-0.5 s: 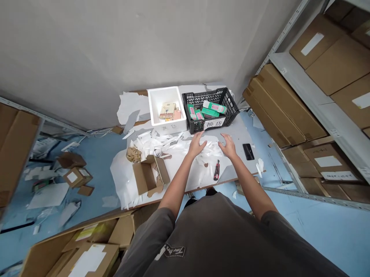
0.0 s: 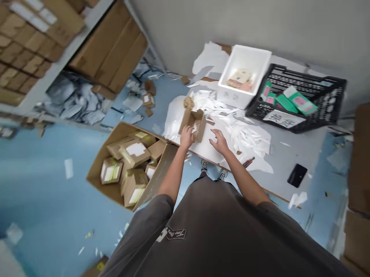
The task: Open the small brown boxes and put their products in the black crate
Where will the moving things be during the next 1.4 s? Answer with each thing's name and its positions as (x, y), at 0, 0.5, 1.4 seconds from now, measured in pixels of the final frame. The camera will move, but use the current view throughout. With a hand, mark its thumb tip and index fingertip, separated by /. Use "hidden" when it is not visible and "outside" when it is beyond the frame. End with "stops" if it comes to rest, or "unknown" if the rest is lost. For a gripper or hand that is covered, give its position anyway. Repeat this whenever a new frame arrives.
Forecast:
small open brown cardboard box: (193, 125) (195, 127) (260, 137)
left hand: (192, 135)/(195, 129) (191, 143)/(192, 138) (241, 153)/(241, 154)
right hand: (210, 140)/(209, 130) (196, 145)/(197, 139) (255, 161)/(252, 161)

